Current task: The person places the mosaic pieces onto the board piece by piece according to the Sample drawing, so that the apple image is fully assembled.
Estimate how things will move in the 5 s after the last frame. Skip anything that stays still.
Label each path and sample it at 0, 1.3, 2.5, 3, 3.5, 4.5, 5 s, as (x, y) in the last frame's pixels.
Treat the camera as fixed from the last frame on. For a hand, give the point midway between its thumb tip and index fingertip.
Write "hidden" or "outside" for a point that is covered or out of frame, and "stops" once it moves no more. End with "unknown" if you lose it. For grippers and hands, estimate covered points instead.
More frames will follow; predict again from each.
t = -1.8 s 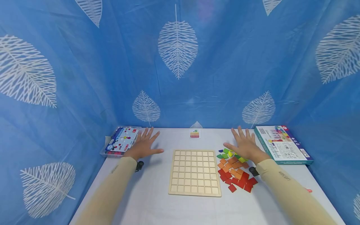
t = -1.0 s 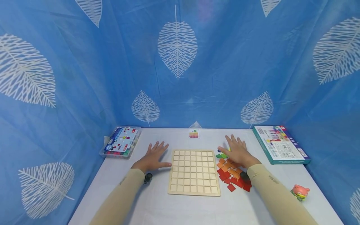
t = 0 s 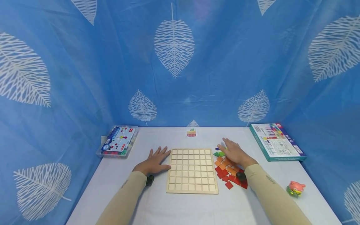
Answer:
dark green quarter-circle tile: (217, 154) (217, 154) (217, 154) (217, 154) (216, 153) (213, 152) (205, 151)
right hand: (222, 143) (227, 142) (225, 148) (220, 150) (216, 154) (214, 153) (207, 150)

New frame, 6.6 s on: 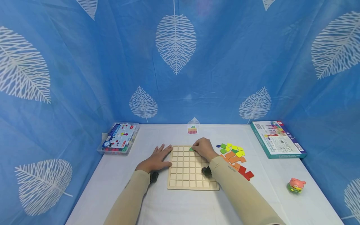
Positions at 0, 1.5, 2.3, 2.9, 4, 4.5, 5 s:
right hand: (193, 148) (194, 148) (196, 148) (218, 139) (223, 146) stops

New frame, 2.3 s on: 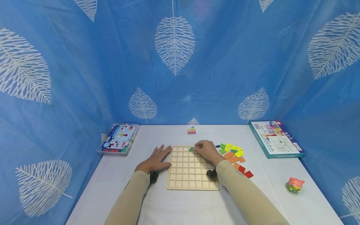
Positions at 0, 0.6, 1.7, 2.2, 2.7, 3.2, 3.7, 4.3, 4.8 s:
light green square tile: (223, 146) hidden (222, 146) (222, 146) (221, 144) (213, 144) (202, 147) (196, 149) (196, 149)
right hand: (195, 148) (217, 139) (223, 147) (222, 147) (222, 144) (214, 144) (203, 148) (198, 149) (197, 149)

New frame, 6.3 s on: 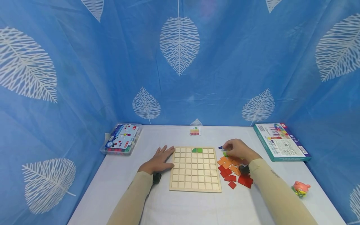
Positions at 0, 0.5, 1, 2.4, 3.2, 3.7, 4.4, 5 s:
light green square tile: (225, 153) (226, 154) (225, 153) (204, 152) (194, 155) stops
right hand: (225, 153) (227, 157) (225, 156) (205, 153) (195, 157) (195, 157) (201, 153) (227, 145)

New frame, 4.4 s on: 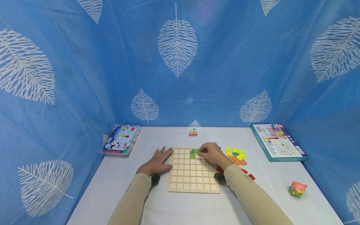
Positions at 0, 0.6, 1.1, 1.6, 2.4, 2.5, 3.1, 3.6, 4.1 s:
dark green quarter-circle tile: (235, 154) (235, 154) (236, 154) (235, 153) (233, 154) (233, 154) (233, 154) (226, 154) (218, 154)
right hand: (199, 154) (226, 145) (238, 154) (237, 155) (235, 154) (236, 155) (234, 154) (227, 153) (218, 153)

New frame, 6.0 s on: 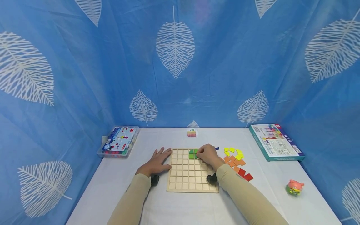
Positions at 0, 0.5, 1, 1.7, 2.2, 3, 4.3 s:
right hand: (198, 156) (198, 155) (199, 155) (199, 155) (201, 153) (218, 148) (214, 150)

